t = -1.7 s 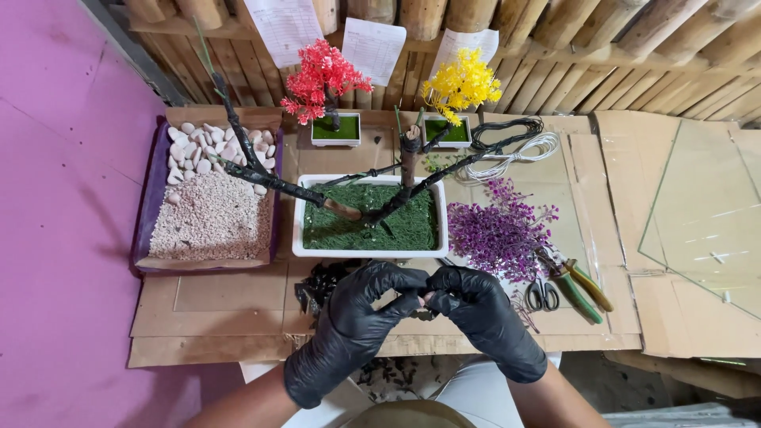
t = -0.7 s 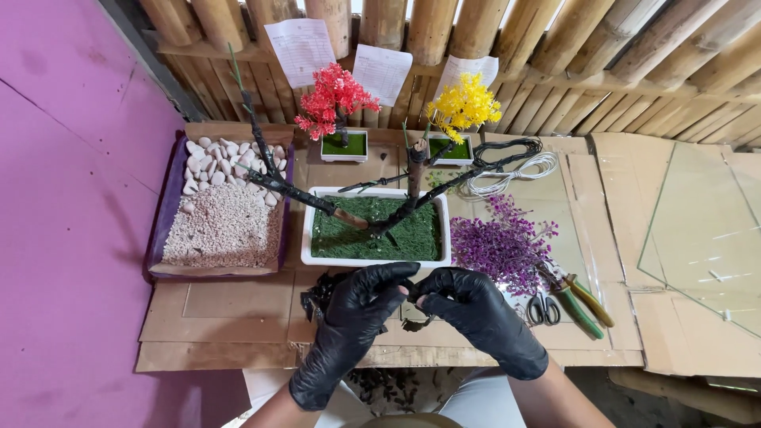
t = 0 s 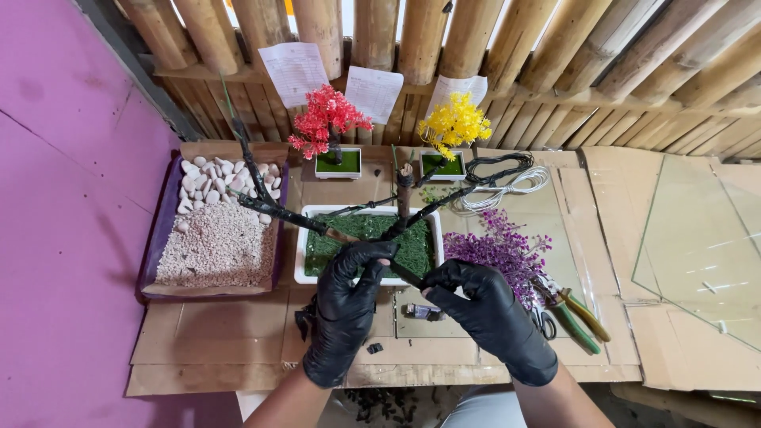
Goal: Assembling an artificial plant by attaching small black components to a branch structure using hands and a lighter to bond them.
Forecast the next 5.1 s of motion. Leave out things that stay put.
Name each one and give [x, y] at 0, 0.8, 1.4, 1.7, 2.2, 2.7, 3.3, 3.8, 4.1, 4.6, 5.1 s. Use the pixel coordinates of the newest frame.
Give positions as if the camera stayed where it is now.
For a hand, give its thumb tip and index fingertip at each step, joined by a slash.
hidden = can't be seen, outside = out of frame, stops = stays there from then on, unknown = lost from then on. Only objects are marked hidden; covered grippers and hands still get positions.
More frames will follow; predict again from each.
black plastic strip: [407, 275] [415, 223] [417, 228] [417, 230] [423, 224] [431, 214] [426, 208] [413, 200] [410, 199] [388, 188] [391, 189]
left hand: [382, 259]/[389, 255] [393, 213]/[385, 199] [390, 211]/[391, 208] [392, 210]/[391, 205] [399, 214]/[387, 199] [392, 216]/[388, 201] [399, 211]/[393, 194] [403, 212]/[409, 205] [416, 207]/[411, 201] [407, 210]/[408, 195] [413, 216]/[411, 208]
right hand: [426, 291]/[421, 289] [436, 225]/[436, 221] [441, 243]/[440, 234] [438, 247]/[439, 237] [440, 233]/[441, 225] [443, 206]/[444, 195] [434, 194]/[437, 193] [413, 184]/[404, 178] [401, 174]/[390, 170] [411, 169]/[395, 125] [379, 156]/[377, 151]

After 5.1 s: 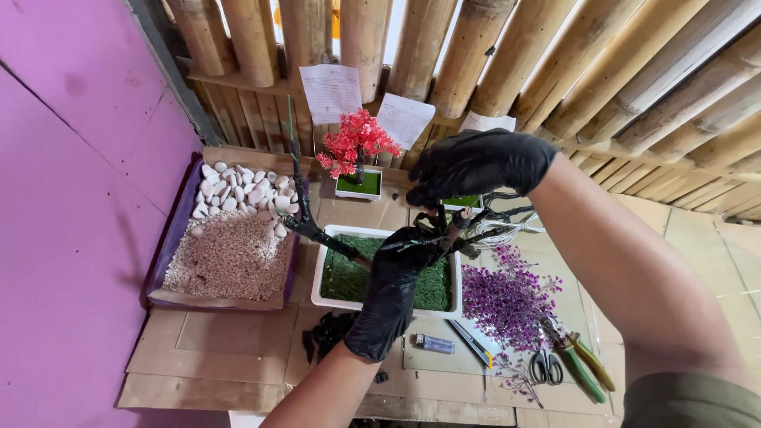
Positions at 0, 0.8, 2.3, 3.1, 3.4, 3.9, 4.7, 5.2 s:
black plastic strip: [424, 220] [413, 226] [482, 245] [470, 284] [458, 276] [457, 253] [461, 244] [441, 256]
left hand: [441, 247]/[437, 239] [350, 241]/[420, 201] [439, 243]/[430, 232] [422, 246]/[419, 233] [422, 247]/[422, 237] [425, 249]/[425, 237] [417, 252]/[413, 235] [413, 252]/[408, 232]
right hand: [424, 189]/[419, 182] [418, 234]/[411, 230] [537, 249]/[548, 209] [500, 309]/[502, 303] [469, 295]/[507, 263] [477, 265]/[483, 257] [502, 259]/[498, 243] [458, 277]/[464, 261]

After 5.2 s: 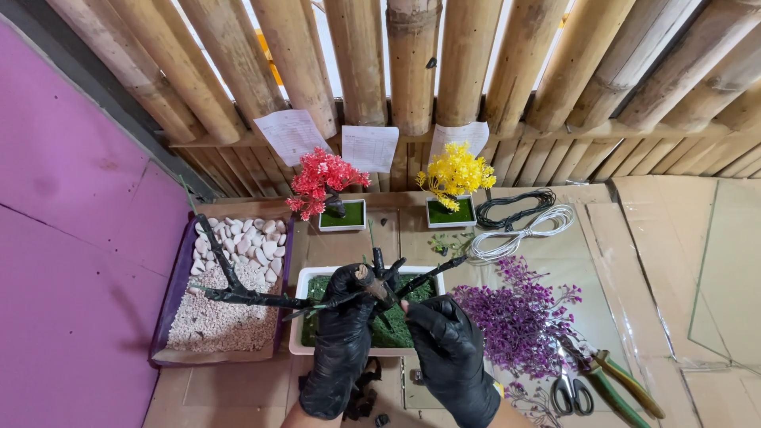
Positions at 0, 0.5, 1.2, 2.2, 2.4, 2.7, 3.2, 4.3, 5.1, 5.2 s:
black plastic strip: [394, 296] [390, 309] [378, 313] [379, 305] [375, 311] [374, 315] [359, 304] [371, 282] stops
left hand: [372, 292]/[364, 272] [373, 290]/[370, 279] [375, 310]/[375, 294] [371, 312]/[372, 301] [367, 322]/[372, 297] [362, 330]/[362, 310] [329, 314]/[344, 294] [343, 279]/[356, 262] [364, 281]/[367, 265] [365, 279]/[369, 265]
right hand: [408, 320]/[405, 305] [392, 337]/[391, 317] [374, 346]/[372, 314] [382, 309]/[379, 278] [378, 307]/[376, 282] [380, 307]/[379, 284] [382, 309]/[382, 285] [382, 308]/[389, 273] [391, 308]/[391, 280] [392, 306]/[390, 281]

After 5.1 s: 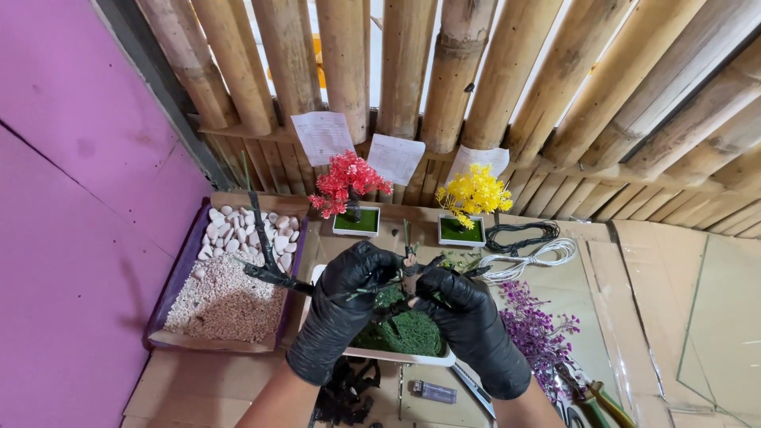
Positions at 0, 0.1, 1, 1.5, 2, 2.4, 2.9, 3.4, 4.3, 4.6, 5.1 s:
black plastic strip: [400, 278] [398, 279] [389, 238] [392, 235] [403, 240] [403, 240] [410, 244] [406, 246] [453, 259] [429, 268] [432, 273]
left hand: [391, 275]/[396, 260] [390, 274]/[396, 260] [394, 226]/[398, 240] [387, 238]/[379, 216] [388, 212]/[388, 204] [386, 198]/[390, 196] [414, 296]/[397, 275] [418, 295]/[403, 283] [418, 295]/[404, 288] stops
right hand: [412, 305]/[416, 278] [412, 303]/[415, 279] [385, 263]/[366, 246] [407, 271]/[363, 238] [398, 202]/[406, 203] [391, 216]/[395, 212] [403, 209]/[399, 210] [399, 215]/[396, 211] [511, 260]/[520, 229] [433, 265]/[429, 239] [441, 277]/[441, 263]

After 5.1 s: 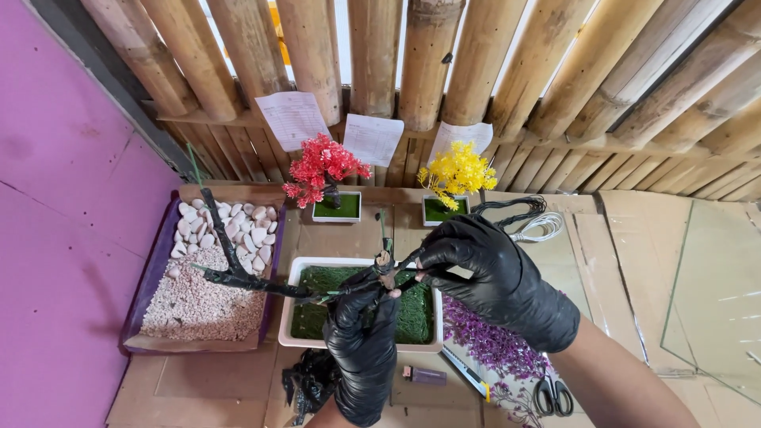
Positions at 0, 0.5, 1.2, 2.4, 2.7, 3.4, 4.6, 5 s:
black plastic strip: [409, 270] [418, 266] [415, 278] [403, 277] [394, 281] [384, 282] [347, 293] [354, 289]
left hand: [395, 292]/[382, 290] [396, 290]/[381, 290] [395, 292]/[379, 289] [381, 295]/[370, 279] [359, 280]/[372, 264] [370, 275]/[370, 266] [342, 304]/[337, 294] [341, 309]/[329, 287]
right hand: [417, 276]/[417, 262] [440, 270]/[424, 248] [450, 280]/[440, 273] [411, 287]/[394, 279] [407, 289]/[394, 282] [407, 302]/[399, 289] [409, 339]/[396, 335] [403, 345]/[390, 341]

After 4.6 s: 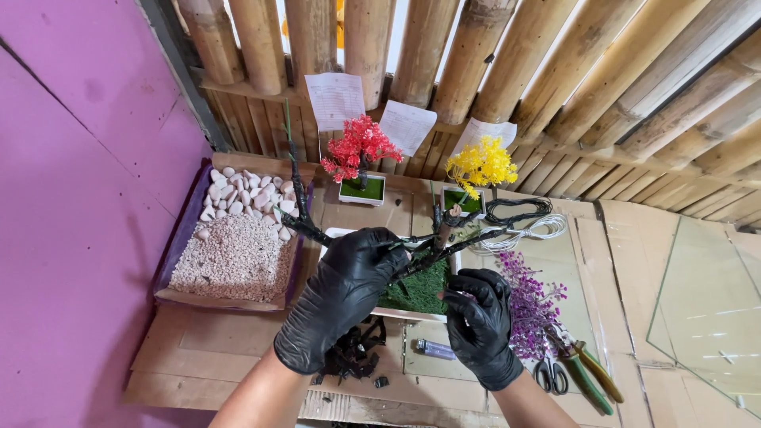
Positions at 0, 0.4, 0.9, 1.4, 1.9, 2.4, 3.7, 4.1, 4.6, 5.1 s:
black plastic strip: [410, 246] [412, 246] [402, 250] [399, 248] [394, 251] [384, 248] [419, 275] [451, 273] [448, 252] [455, 258]
left hand: [406, 254]/[400, 246] [397, 263]/[391, 241] [396, 267]/[391, 253] [394, 266]/[396, 254] [393, 257]/[389, 251] [382, 259]/[375, 252] [408, 288]/[406, 288] [450, 282]/[449, 287] [428, 245]/[430, 235] [410, 241]/[416, 227]
right hand: [453, 297]/[441, 292] [449, 301]/[437, 296] [408, 284]/[401, 260] [407, 258]/[399, 252] [393, 265]/[391, 253] [374, 249]/[378, 238] [413, 276]/[434, 269] [447, 275]/[449, 263] [456, 253]/[468, 246] [472, 262]/[478, 255]

